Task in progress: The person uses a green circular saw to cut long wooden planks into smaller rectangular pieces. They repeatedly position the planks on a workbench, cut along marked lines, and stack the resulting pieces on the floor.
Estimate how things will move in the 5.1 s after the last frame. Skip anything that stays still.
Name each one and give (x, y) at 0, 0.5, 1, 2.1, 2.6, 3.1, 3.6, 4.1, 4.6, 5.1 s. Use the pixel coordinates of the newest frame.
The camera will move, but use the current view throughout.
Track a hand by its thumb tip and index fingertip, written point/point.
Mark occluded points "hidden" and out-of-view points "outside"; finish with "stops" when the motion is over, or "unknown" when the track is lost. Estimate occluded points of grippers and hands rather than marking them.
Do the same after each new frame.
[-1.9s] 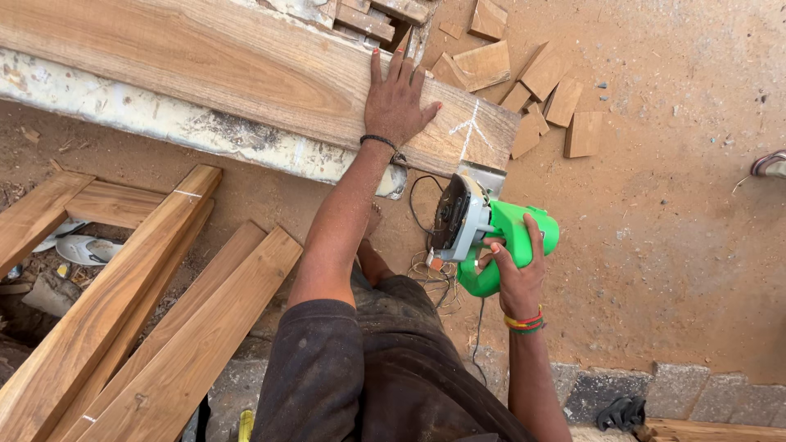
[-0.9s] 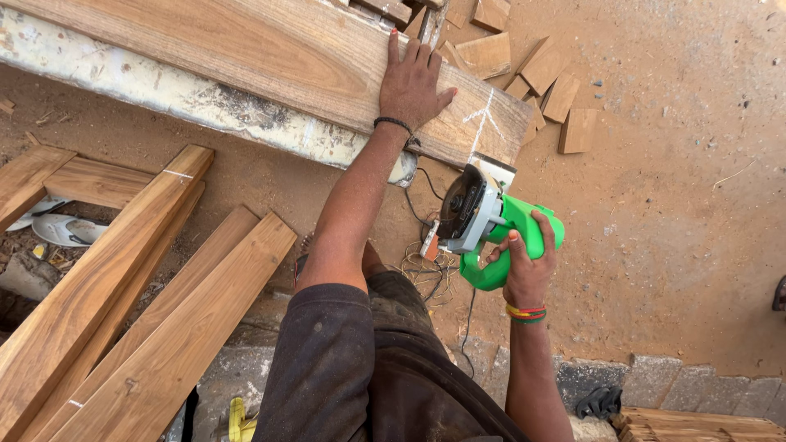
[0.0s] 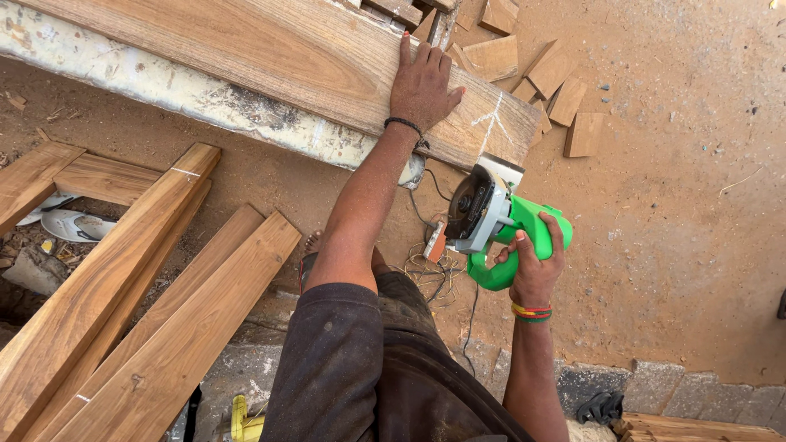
green circular saw: (504, 222) (505, 212) (511, 198) (524, 153) (532, 126) (589, 58) (545, 222) (539, 243) (558, 237) (569, 207)
long wide wooden plank with chalk marks: (252, 52) (252, 52) (252, 52) (252, 52) (252, 52) (252, 52) (252, 52) (236, 19) (196, 33) (261, 65)
left hand: (460, 88)/(439, 61) (456, 86)/(437, 55) (456, 89)/(437, 60) (457, 87)/(434, 64) (456, 87)/(435, 65) (455, 83)/(434, 63) (443, 83)/(430, 63) (443, 79)/(430, 60) (441, 109)/(430, 88) (382, 198)/(356, 192)
right hand: (518, 232)/(537, 213) (523, 225)/(543, 198) (533, 208)/(551, 183) (554, 157)/(572, 131) (563, 126)/(581, 103) (619, 64)/(649, 42) (578, 218)/(590, 206) (573, 234)/(586, 224) (604, 205)/(591, 216) (595, 179)/(591, 183)

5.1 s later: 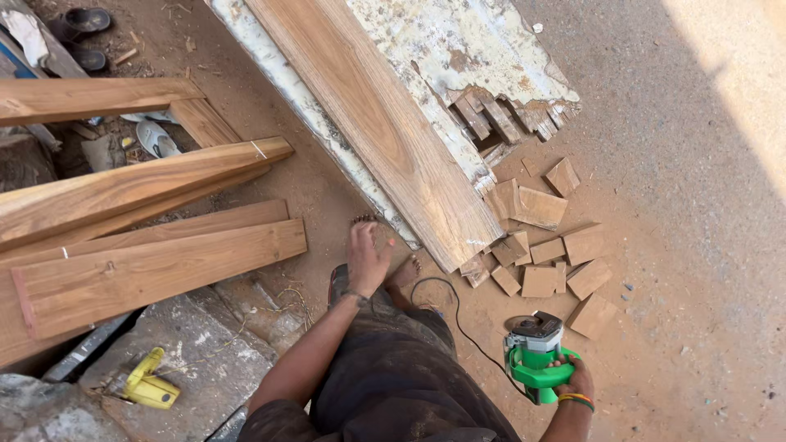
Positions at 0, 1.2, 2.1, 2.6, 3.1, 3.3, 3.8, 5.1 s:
green circular saw: (538, 356) (554, 362) (531, 405) (524, 385) (500, 333) (498, 337) (501, 377) (455, 347)
long wide wooden plank with chalk marks: (368, 104) (329, 150) (326, 119) (370, 122) (373, 103) (374, 86) (371, 25) (377, 85)
left hand: (390, 244)/(374, 227) (342, 316)/(337, 315) (171, 218)/(171, 245) (142, 83)/(105, 92) (339, 133)/(324, 83) (335, 108)/(329, 60) (478, 65)/(467, 24) (479, 160)/(466, 132)
right hand: (571, 345)/(566, 346) (581, 356)/(593, 348) (560, 403)/(574, 401) (555, 374)/(571, 373) (533, 339)/(548, 338) (523, 339)/(535, 337) (528, 387)/(543, 386) (485, 356)/(487, 353)

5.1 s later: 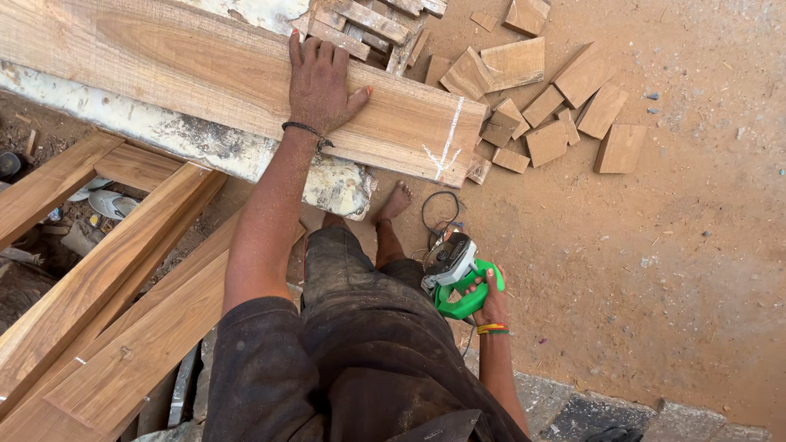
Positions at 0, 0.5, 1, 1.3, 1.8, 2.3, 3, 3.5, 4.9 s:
green circular saw: (459, 275) (487, 269) (455, 303) (432, 299) (432, 275) (438, 270) (444, 250) (447, 238) (468, 189)
long wide wooden plank with chalk marks: (209, 68) (215, 74) (209, 92) (202, 77) stops
left hand: (370, 86)/(338, 62) (392, 107)/(354, 73) (385, 125)/(356, 95) (390, 123)/(361, 85) (393, 134)/(374, 94) (392, 132)/(371, 94) (389, 137)/(373, 93) stops
right hand: (489, 272)/(495, 264) (498, 272)/(518, 253) (473, 321)/(501, 299) (441, 311)/(468, 289) (443, 287)/(470, 269) (454, 284)/(478, 264) (467, 260)/(490, 238) (473, 245)/(497, 221) (498, 191)/(521, 167)

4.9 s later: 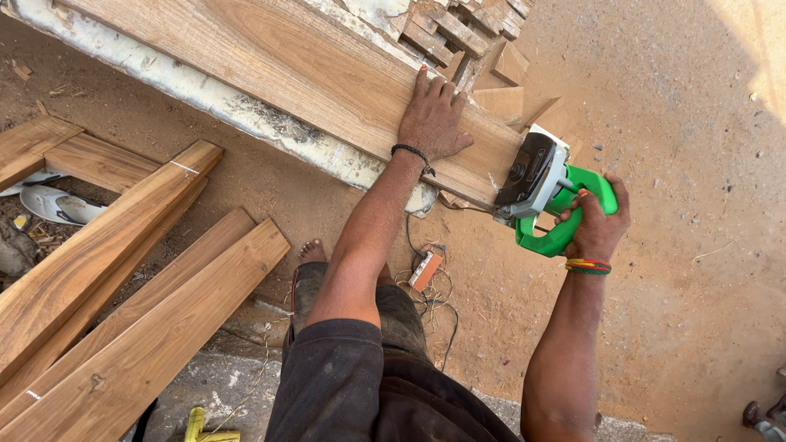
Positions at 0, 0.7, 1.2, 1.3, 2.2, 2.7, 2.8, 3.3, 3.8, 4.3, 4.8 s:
green circular saw: (548, 192) (558, 157) (602, 124) (606, 151) (594, 275) (615, 248) (613, 237) (619, 212) (649, 105) (604, 5) (477, 28)
long wide wooden plank with chalk marks: (270, 64) (270, 64) (270, 64) (270, 64) (263, 49) (278, 66) (273, 63) (152, 26) (210, 53) stops
left hand: (469, 137)/(455, 94) (469, 133)/(456, 92) (465, 131)/(455, 95) (462, 127)/(454, 92) (447, 112)/(448, 86) (445, 121)/(445, 97) (439, 129)/(441, 108) (350, 116)/(339, 85) (509, 229)/(505, 222) (506, 85)/(529, 77) (518, 45)/(497, 48)
right hand: (583, 193)/(604, 173) (592, 160)/(615, 140) (633, 133)/(657, 114) (635, 152)/(657, 136) (608, 273)/(621, 267) (626, 242)/(638, 234) (627, 241)/(639, 233) (631, 208)/(649, 195) (681, 121)/(710, 102) (631, 9)/outside (508, 23)/(484, 30)

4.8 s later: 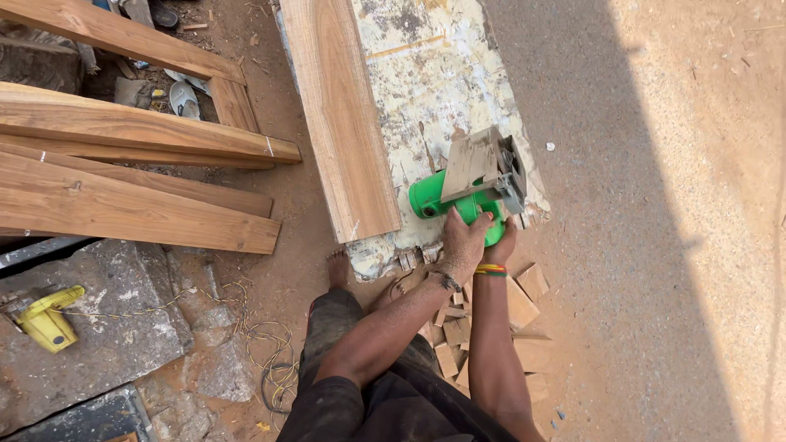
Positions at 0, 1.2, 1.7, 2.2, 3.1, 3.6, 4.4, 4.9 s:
green circular saw: (473, 187) (477, 146) (477, 146) (477, 146) hidden hidden hidden hidden
long wide wooden plank with chalk marks: (334, 92) (334, 92) (350, 85) (282, 133) (242, 201) (176, 308) outside outside
left hand: (489, 215)/(479, 209) (464, 205)/(447, 187) (359, 204)/(350, 195) (241, 259)/(242, 241) (226, 393)/(238, 382) outside outside outside
right hand: (512, 218)/(495, 210) (496, 228)/(498, 226) (393, 201)/(423, 199) (307, 223)/(306, 232) (254, 127)/(237, 137) (115, 205)/(108, 204) outside outside

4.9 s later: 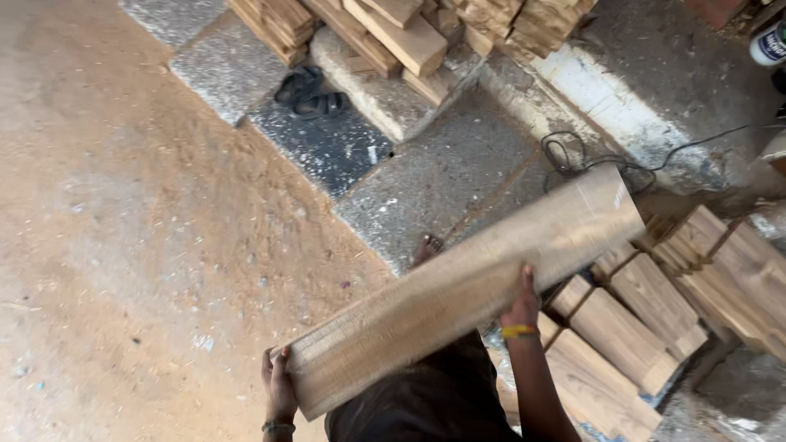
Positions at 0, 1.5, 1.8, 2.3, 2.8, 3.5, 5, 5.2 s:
long wide wooden plank with chalk marks: (464, 292) outside outside outside outside outside stops
left hand: (281, 349)/(286, 346) outside outside outside outside outside outside outside
right hand: (531, 276)/(522, 268) outside outside (518, 48)/(514, 49) (495, 221)/(487, 240) (549, 156)/(550, 161) (515, 69)/(517, 73) (518, 70)/(532, 71)

